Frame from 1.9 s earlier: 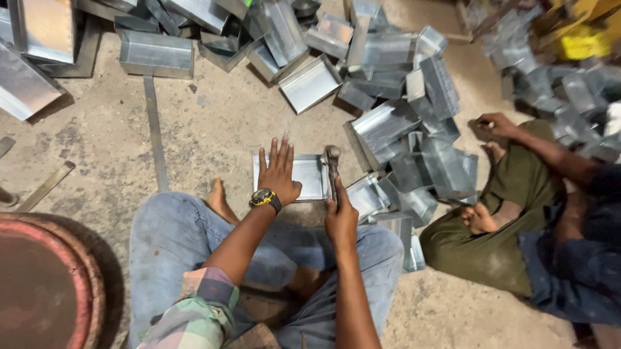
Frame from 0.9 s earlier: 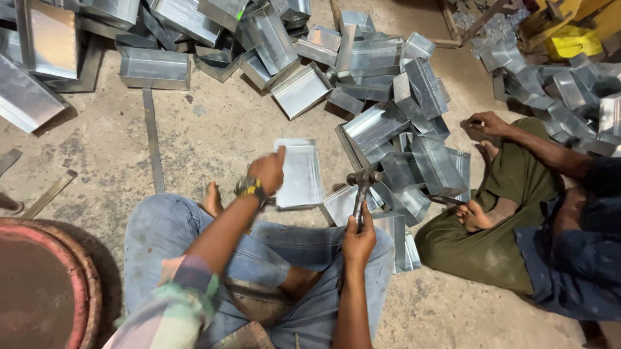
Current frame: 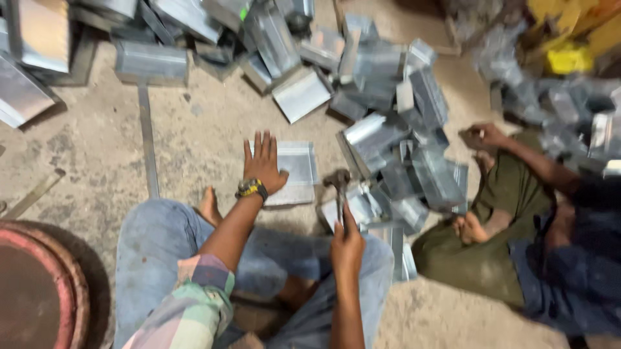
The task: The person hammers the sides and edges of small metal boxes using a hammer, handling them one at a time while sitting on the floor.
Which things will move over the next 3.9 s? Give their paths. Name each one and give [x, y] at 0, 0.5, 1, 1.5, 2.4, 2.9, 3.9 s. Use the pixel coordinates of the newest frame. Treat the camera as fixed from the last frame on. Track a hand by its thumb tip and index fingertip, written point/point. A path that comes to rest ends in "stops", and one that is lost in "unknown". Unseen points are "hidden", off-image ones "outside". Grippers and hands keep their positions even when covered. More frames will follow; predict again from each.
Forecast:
ball-peen hammer: [341, 194] [354, 180] [389, 205] [355, 183] [417, 220] [307, 200] [372, 194]
small open sheet-metal box: [283, 164] [282, 191] [290, 178] [283, 175] [285, 186] [299, 182] [294, 171]
left hand: [285, 170]/[271, 133] [283, 201]/[271, 162] [285, 160]/[288, 157] [291, 181]/[286, 165] [248, 197]/[242, 176] [266, 193]/[260, 179] [267, 173]/[249, 148]
right hand: [337, 217]/[347, 197] [341, 213]/[354, 194] [374, 229]/[394, 212] [347, 211]/[359, 192] [384, 254]/[417, 237] [298, 230]/[314, 207] [363, 225]/[379, 204]

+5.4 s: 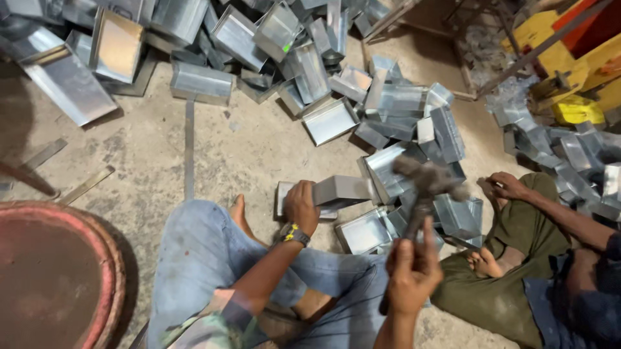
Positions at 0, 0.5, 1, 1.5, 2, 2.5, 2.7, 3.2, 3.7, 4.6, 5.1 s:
ball-peen hammer: [421, 204] [362, 194] [371, 187] [366, 211] [369, 214] [398, 231] [392, 230] [385, 228] [372, 227] stops
small open sheet-metal box: [342, 191] [342, 196] [338, 194] [311, 198] [319, 201] outside hidden hidden hidden hidden hidden
small open sheet-metal box: [331, 121] [331, 121] [331, 121] [331, 121] [331, 121] [331, 121] [331, 121] [331, 121] [331, 121] [320, 163] [325, 151]
left hand: [314, 202]/[313, 187] [317, 198]/[314, 186] [313, 201]/[311, 187] [315, 195]/[317, 186] [314, 212]/[314, 198] outside [310, 24]/[269, 8] [309, 182]/[305, 174] [354, 159]/[339, 134] [309, 162]/[302, 158] [310, 144]/[302, 145]
right hand: [403, 246]/[425, 224] [367, 225]/[378, 199] [369, 225]/[381, 202] [357, 243]/[370, 226] [361, 243]/[373, 228] [381, 250]/[395, 241] [377, 249]/[392, 241] [370, 249]/[384, 240] [359, 249]/[371, 239] [363, 246]/[376, 236] [360, 243]/[375, 235]

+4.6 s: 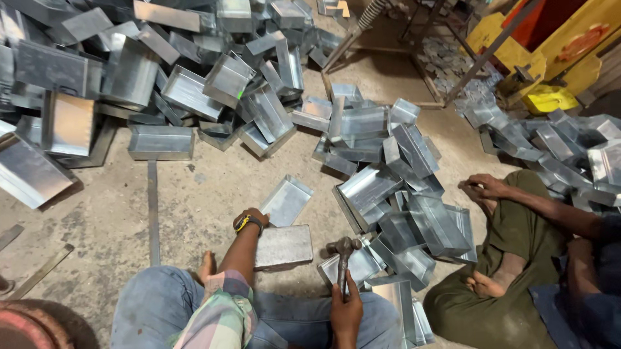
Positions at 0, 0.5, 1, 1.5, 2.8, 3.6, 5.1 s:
ball-peen hammer: [343, 260] [341, 260] [345, 260] [376, 255] [314, 253] [341, 245] [319, 245]
small open sheet-metal box: [286, 202] [289, 188] [278, 243] [281, 229] [278, 248] [278, 224] [274, 247]
left hand: [268, 206]/[261, 203] [265, 188]/[258, 190] [247, 234]/[231, 229] [282, 233]/[268, 203] [273, 253]/[264, 227] [287, 244]/[267, 208] [281, 270]/[270, 247]
right hand: [335, 287]/[348, 272] [330, 285]/[347, 272] [337, 294]/[350, 274] [353, 296]/[379, 274] [315, 280]/[323, 261] [333, 292]/[346, 272] [319, 276]/[327, 256]

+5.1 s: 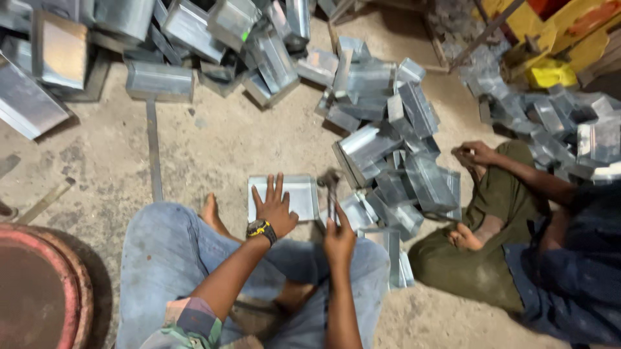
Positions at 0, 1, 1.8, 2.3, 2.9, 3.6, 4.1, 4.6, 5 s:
ball-peen hammer: [331, 193] [347, 196] [304, 202] [379, 214] [441, 212] [362, 208] [392, 233] [277, 203] [396, 199]
small open sheet-metal box: [282, 198] [289, 192] [293, 193] [282, 185] [286, 192] [284, 190] [284, 197] [294, 195] [279, 191]
left hand: [293, 214]/[283, 193] [285, 194]/[285, 173] [265, 204]/[255, 188] [266, 176]/[268, 166] [278, 188]/[280, 179] [277, 183]/[278, 178] [249, 201]/[243, 181] [261, 205]/[252, 185] [265, 180]/[267, 170]
right hand: [329, 220]/[338, 203] [341, 225]/[352, 206] [301, 231]/[313, 210] [356, 247]/[375, 226] [401, 250]/[420, 236] [343, 231]/[353, 216] [358, 250]/[385, 237] [282, 229]/[295, 209] [371, 239]/[399, 214]

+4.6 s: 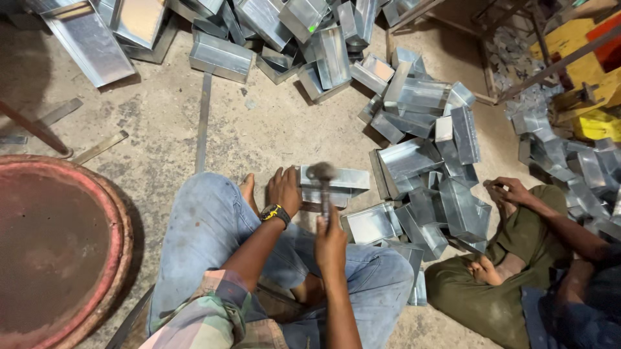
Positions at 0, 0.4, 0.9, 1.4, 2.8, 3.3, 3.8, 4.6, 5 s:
ball-peen hammer: [324, 190] [462, 212] [491, 215] [343, 169] [553, 251] [466, 186] [423, 201] [405, 169] [343, 167]
small open sheet-metal box: [333, 184] [324, 178] [348, 176] [345, 184] [330, 180] [333, 175] [331, 174] [344, 178] [346, 177]
left hand: [298, 187]/[294, 167] [312, 165]/[316, 155] [321, 178]/[324, 161] [308, 186]/[306, 172] [330, 165]/[331, 161] [330, 165]/[330, 161] [308, 178]/[302, 153] [317, 189]/[313, 176] [313, 184]/[313, 172]
right hand: [325, 216]/[340, 199] [429, 245]/[460, 227] [447, 240]/[481, 221] [344, 192]/[354, 171] [536, 279]/[493, 242] [431, 224]/[457, 205] [402, 236]/[423, 216] [391, 214]/[416, 184] [360, 193]/[369, 165]

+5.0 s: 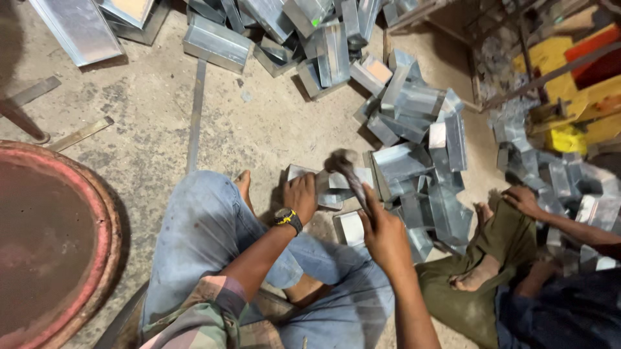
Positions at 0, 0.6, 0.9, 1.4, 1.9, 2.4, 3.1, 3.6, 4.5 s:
ball-peen hammer: [351, 177] [372, 195] [393, 194] [374, 200] [396, 208] [425, 218] [447, 228] [461, 224] [380, 196]
small open sheet-metal box: [344, 182] [340, 183] [343, 182] [337, 182] [339, 183] [315, 193] [324, 185] [318, 185] [330, 182]
left hand: [311, 188]/[312, 176] [311, 191]/[312, 177] [312, 192]/[310, 176] [312, 195]/[310, 179] [309, 192]/[308, 175] [307, 192]/[303, 193] [316, 179]/[321, 164] [314, 171]/[316, 165] [326, 173]/[329, 165]
right hand: [367, 204]/[378, 177] [362, 228]/[377, 205] [380, 234]/[398, 211] [362, 235]/[379, 213] [382, 238]/[401, 219] [404, 253]/[428, 235] [418, 259]/[448, 240] [430, 259]/[462, 240] [369, 232]/[384, 213]

